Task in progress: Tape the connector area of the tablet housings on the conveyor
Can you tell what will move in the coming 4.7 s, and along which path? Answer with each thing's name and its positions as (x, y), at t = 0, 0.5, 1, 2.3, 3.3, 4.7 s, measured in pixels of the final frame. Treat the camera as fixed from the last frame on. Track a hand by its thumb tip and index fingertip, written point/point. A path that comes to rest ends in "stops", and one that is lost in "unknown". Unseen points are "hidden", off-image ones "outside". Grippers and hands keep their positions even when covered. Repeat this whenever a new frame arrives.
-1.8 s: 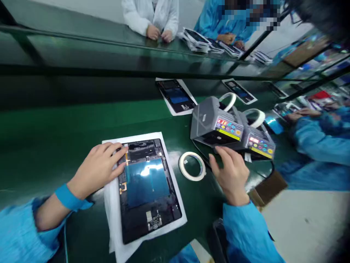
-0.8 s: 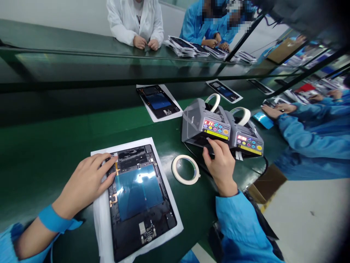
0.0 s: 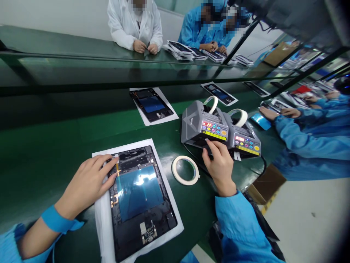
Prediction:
small piece of white tape: hidden (207, 140) (206, 141) hidden hidden (151, 159)
left hand: (115, 174)/(118, 159) (115, 174)/(118, 159) (115, 174)/(118, 159) (150, 164)/(150, 167) stops
right hand: (206, 150)/(206, 140) (205, 150)/(206, 143) (210, 146)/(209, 143) (159, 168)/(153, 160) (159, 172)/(154, 162) (156, 159)/(154, 158)

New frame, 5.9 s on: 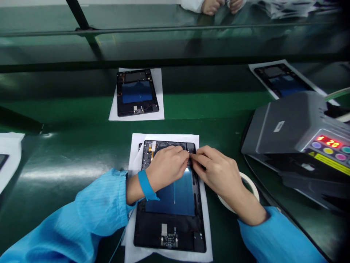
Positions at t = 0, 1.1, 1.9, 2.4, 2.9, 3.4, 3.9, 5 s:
black tablet housing on white sheet: (137, 93) (119, 98) (144, 147) (162, 183) (168, 195) stops
strip of white tape: hidden hidden outside outside (201, 220) (149, 147) (146, 149) hidden
left hand: (187, 158)/(184, 162) (119, 119)/(121, 119) unknown
right hand: (194, 158)/(192, 157) (195, 185)/(191, 167) (308, 220)/(321, 210) outside (206, 218)/(197, 209) (154, 148)/(151, 144) (151, 150)/(150, 147) (152, 157)/(151, 152)

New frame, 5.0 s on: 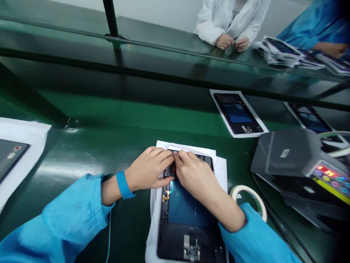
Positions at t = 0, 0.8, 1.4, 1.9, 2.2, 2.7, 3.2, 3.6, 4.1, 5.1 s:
small piece of white tape: (327, 187) (327, 187) (323, 186) (239, 171) (246, 176) hidden hidden hidden hidden hidden
left hand: (173, 177)/(173, 161) (172, 169)/(180, 152) (172, 169)/(180, 152) (215, 176)/(211, 173) (217, 169)/(213, 169) (212, 169)/(210, 168) (217, 169)/(211, 171) (212, 171)/(211, 174) (218, 173)/(213, 172) (210, 170)/(208, 173)
right hand: (178, 163)/(175, 158) (293, 194)/(312, 184) (313, 191)/(310, 185) (238, 175)/(227, 169) (241, 179)/(228, 170) (228, 175)/(216, 166) (229, 174)/(216, 165) (225, 177)/(211, 168) (223, 179)/(213, 169) (219, 182)/(213, 170)

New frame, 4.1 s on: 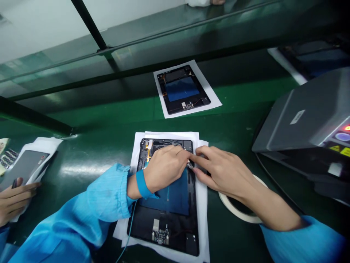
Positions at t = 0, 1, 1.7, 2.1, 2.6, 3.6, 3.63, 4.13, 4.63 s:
black tablet housing on white sheet: (183, 89) (183, 89) (183, 89) (183, 89) (183, 89) (137, 96) (137, 96) (133, 96) (127, 120)
left hand: (188, 159)/(187, 159) (182, 157)/(182, 160) (182, 157)/(182, 160) (182, 157)/(182, 160) (182, 156)/(182, 160) (135, 121)/(135, 117) (135, 121)/(136, 117) (133, 113)/(134, 114) (98, 198)/(110, 178)
right hand: (196, 165)/(189, 155) (193, 168)/(188, 157) (191, 156)/(189, 153) (190, 157)/(190, 155) (189, 156)/(191, 157) (194, 172)/(187, 161) (194, 172)/(187, 161) (193, 169)/(189, 158) (196, 172)/(191, 162)

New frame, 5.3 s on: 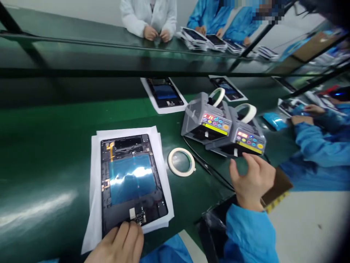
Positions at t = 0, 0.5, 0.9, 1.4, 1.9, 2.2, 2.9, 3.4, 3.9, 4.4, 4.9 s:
black tablet housing on white sheet: (126, 165) (136, 181) (134, 187) stops
strip of white tape: (236, 152) (235, 154) (132, 165) (114, 147) (114, 150) (114, 149) hidden hidden hidden (113, 150) (113, 150)
small piece of white tape: (206, 134) (206, 134) (206, 134) (206, 134) (206, 134) (206, 134) (206, 134) (206, 134) (195, 147) hidden hidden
right hand: (233, 163)/(244, 153) (233, 161)/(231, 156) (137, 164)/(131, 159) (116, 147)/(115, 144) (115, 148)/(114, 146) (115, 148)/(114, 148) (139, 178)/(128, 173) (221, 154)/(225, 146) (197, 151)/(195, 147) (156, 154)/(149, 149) (153, 158)/(147, 149)

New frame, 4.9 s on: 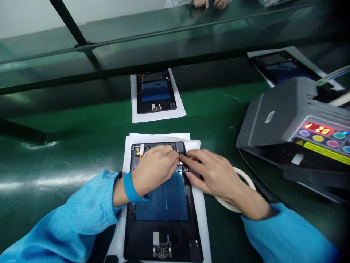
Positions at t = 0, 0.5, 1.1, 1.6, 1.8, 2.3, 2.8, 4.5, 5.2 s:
black tablet housing on white sheet: (155, 91) (155, 91) (155, 91) (155, 91) (155, 91) (155, 91) (118, 100) (161, 206) (161, 205)
small piece of white tape: (297, 159) (297, 159) (297, 159) (297, 159) (297, 159) (297, 159) (297, 159) (284, 163) hidden
left hand: (178, 159)/(174, 162) (177, 160)/(175, 162) (176, 159)/(174, 162) (176, 158)/(173, 162) (176, 158)/(173, 163) (168, 159)/(167, 159) (118, 128)/(118, 120) (146, 243)/(147, 237) (183, 172)/(177, 170)
right hand: (188, 171)/(180, 157) (187, 169)/(182, 157) (185, 156)/(182, 151) (183, 157)/(181, 156) (183, 158)/(181, 159) (184, 174)/(178, 159) (184, 177)/(179, 163) (280, 173)/(279, 169) (193, 170)/(183, 161)

